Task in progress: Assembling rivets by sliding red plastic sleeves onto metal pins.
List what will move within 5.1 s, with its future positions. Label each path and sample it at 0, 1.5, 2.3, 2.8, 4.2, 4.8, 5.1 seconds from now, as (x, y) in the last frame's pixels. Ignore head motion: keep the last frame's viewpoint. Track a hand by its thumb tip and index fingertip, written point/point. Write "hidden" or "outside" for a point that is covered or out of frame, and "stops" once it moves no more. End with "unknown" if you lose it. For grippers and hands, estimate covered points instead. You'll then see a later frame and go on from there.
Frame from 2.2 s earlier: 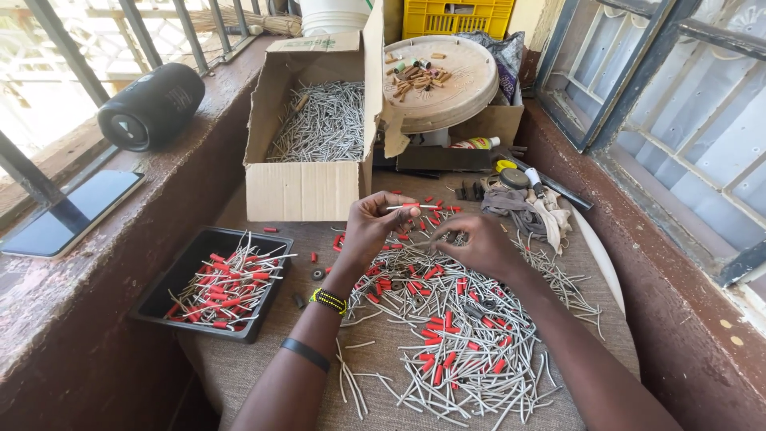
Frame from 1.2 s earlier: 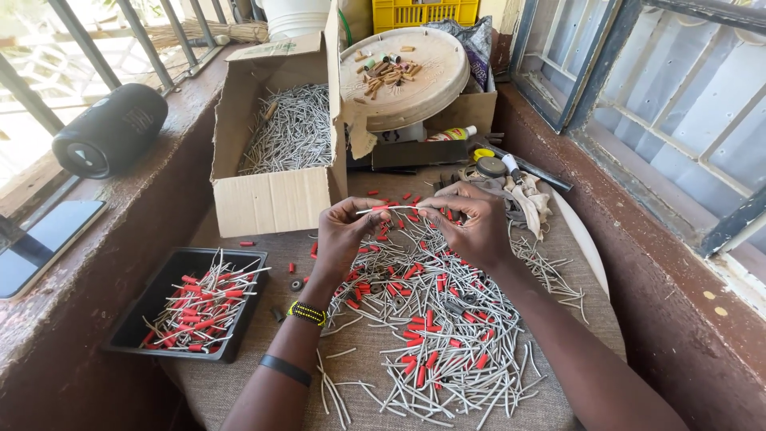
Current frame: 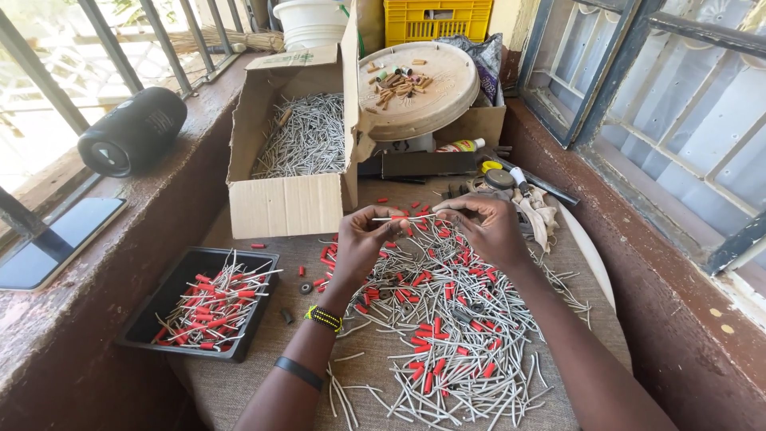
metal pin with red sleeve: (405, 219) (202, 294) hidden hidden hidden hidden hidden
red plastic sleeve: hidden hidden hidden (424, 263) (426, 254) (421, 240) (422, 239)
small dark grey cylindrical tool: hidden (432, 223) hidden hidden (453, 246) (460, 219) (462, 218)
left hand: (413, 224)/(407, 217) (210, 295)/(198, 285) (406, 275)/(414, 270) (410, 260)/(415, 262) (420, 259)/(422, 256) (415, 249)/(422, 242) (415, 246)/(423, 239)
right hand: (447, 209)/(444, 206) (441, 214)/(439, 227) (432, 298)/(427, 269) (435, 262)/(435, 265) (441, 258)/(439, 253) (440, 225)/(440, 220) (441, 223)/(440, 218)

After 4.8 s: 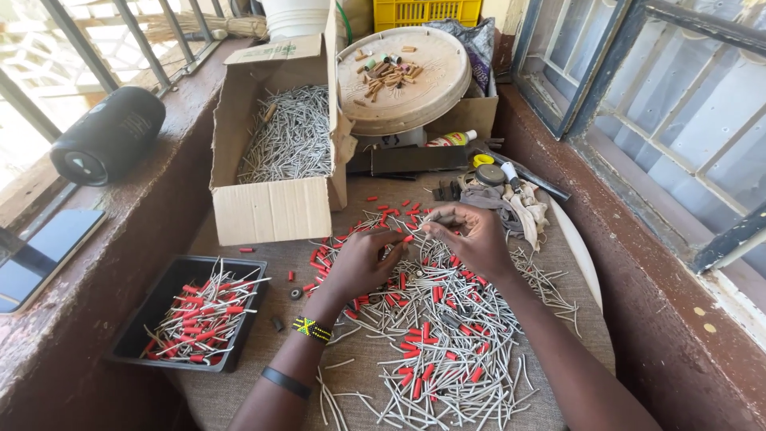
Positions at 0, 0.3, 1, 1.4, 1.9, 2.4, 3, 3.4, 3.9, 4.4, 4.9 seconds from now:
small dark grey cylindrical tool: (445, 220) (447, 220) (451, 229) (453, 235) (469, 216) (457, 220) hidden hidden hidden hidden (460, 221)
right hand: (426, 227)/(426, 221) (426, 225)/(426, 220) (421, 231)/(419, 223) (434, 238)/(432, 236) (447, 214)/(443, 214) (430, 214)/(430, 211) (422, 224)/(418, 218) (424, 229)/(412, 214) (429, 263)/(431, 253) (438, 212)/(439, 209) (437, 213)/(439, 209)

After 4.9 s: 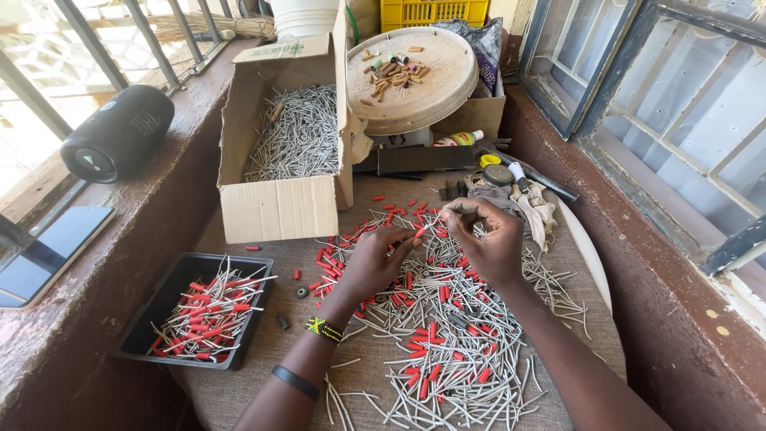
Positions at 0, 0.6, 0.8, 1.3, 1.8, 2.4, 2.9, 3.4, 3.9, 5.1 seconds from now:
red plastic sleeve: (419, 233) (426, 238) (424, 235) (396, 210) (208, 268) hidden hidden hidden hidden hidden
grey metal pin: (431, 223) (432, 231) (429, 228) (402, 204) (212, 265) hidden hidden hidden hidden hidden
small dark grey cylindrical tool: (467, 220) (454, 223) (454, 222) (462, 198) (442, 224) (436, 235) (436, 244) hidden hidden (433, 257)
left hand: (415, 240)/(426, 234) (427, 245)/(433, 249) (424, 243)/(430, 247) (403, 218)/(410, 215) (206, 283)/(206, 270) (193, 292)/(206, 276) (377, 272)/(409, 267) (405, 263)/(415, 261) (394, 262)/(399, 262) (402, 253)/(378, 262)
right hand: (444, 212)/(445, 208) (435, 218)/(435, 212) (433, 219)/(434, 213) (456, 206)/(451, 199) (439, 216)/(436, 219) (427, 236)/(424, 235) (433, 254)/(425, 242) (441, 266)/(431, 258) (454, 235)/(442, 224) (416, 261)/(418, 262)

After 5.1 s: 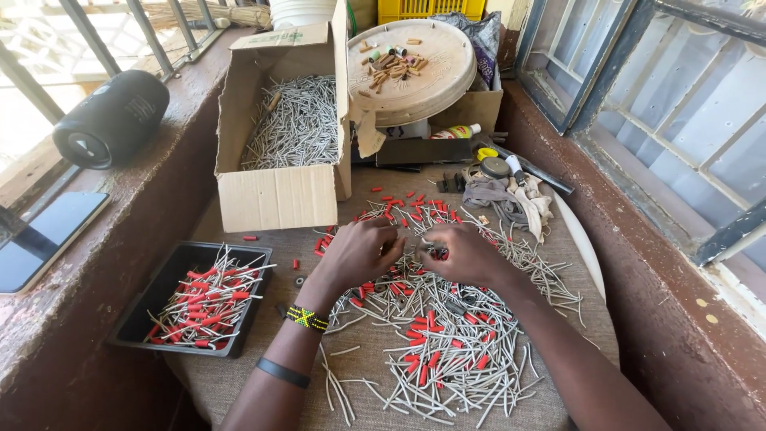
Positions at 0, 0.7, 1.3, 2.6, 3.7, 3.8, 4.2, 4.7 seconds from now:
red plastic sleeve: hidden hidden (411, 235) (407, 222) stops
grey metal pin: hidden hidden hidden (441, 220) (426, 213) (449, 204) (441, 219) (421, 215)
small dark grey cylindrical tool: (436, 250) (435, 236) (435, 223) (458, 220) hidden hidden (435, 206) (431, 208)
left hand: (405, 245)/(381, 255) (409, 243)/(389, 255) (409, 232)/(405, 233) (402, 226)/(401, 219) (409, 225)/(413, 218) (406, 222)/(410, 215) stops
right hand: (419, 254)/(421, 255) (428, 267)/(432, 267) (425, 236)/(421, 228) (431, 220)/(428, 207) (433, 212)/(427, 225) (449, 204)/(433, 220) (442, 209)/(430, 201) (431, 215)/(425, 210)

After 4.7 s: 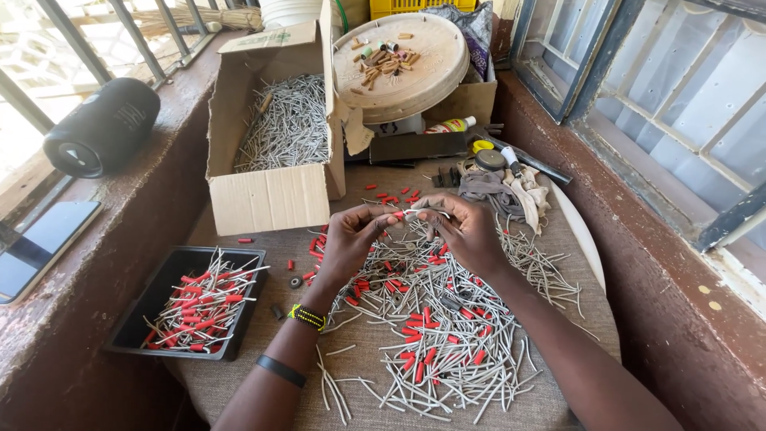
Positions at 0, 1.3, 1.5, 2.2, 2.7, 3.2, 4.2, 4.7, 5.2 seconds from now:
grey metal pin: (413, 212) (414, 212) (414, 215) (418, 222) (411, 225) (411, 225) (409, 232) stops
small dark grey cylindrical tool: (423, 205) (440, 223) (437, 224) (430, 227) hidden hidden hidden hidden hidden
left hand: (397, 219)/(399, 208) (403, 220)/(405, 214) (402, 222)/(404, 218) (397, 218)/(402, 229) (398, 216)/(395, 247) (396, 216)/(400, 247) (399, 227)/(406, 235) (399, 234)/(405, 232) (400, 235)/(402, 234)
right hand: (423, 212)/(417, 206) (427, 215)/(426, 220) (424, 224)/(421, 231) (413, 222)/(408, 210) (428, 229)/(407, 221) (424, 226)/(407, 220) (427, 234)/(405, 229) (430, 227)/(410, 223) (425, 234)/(409, 234)

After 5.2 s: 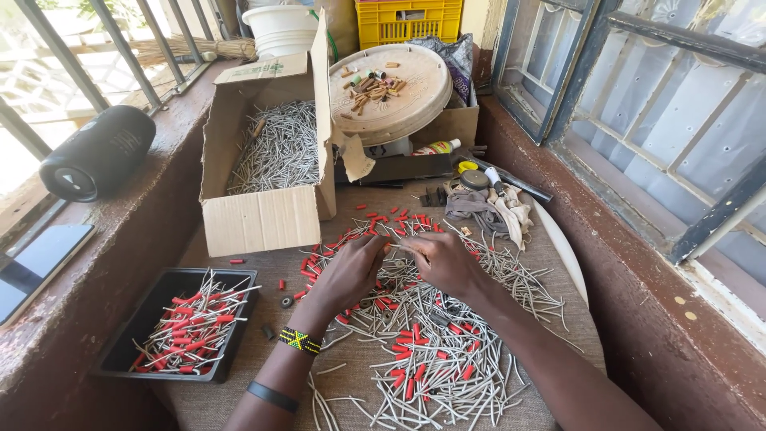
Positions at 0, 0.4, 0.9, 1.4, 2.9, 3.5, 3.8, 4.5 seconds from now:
grey metal pin: (400, 247) (400, 247) (396, 248) (402, 241) (394, 231) (398, 232) stops
left hand: (387, 250)/(389, 250) (386, 249)/(385, 247) (386, 250)/(389, 250) (394, 249)/(393, 236) (382, 241)/(381, 233) (393, 245)/(392, 236) stops
right hand: (412, 249)/(397, 249) (408, 249)/(401, 254) (415, 251)/(399, 255) (411, 244)/(399, 240) (410, 237)/(402, 232) (410, 227)/(405, 221) (409, 226)/(403, 222) (409, 236)/(406, 223)

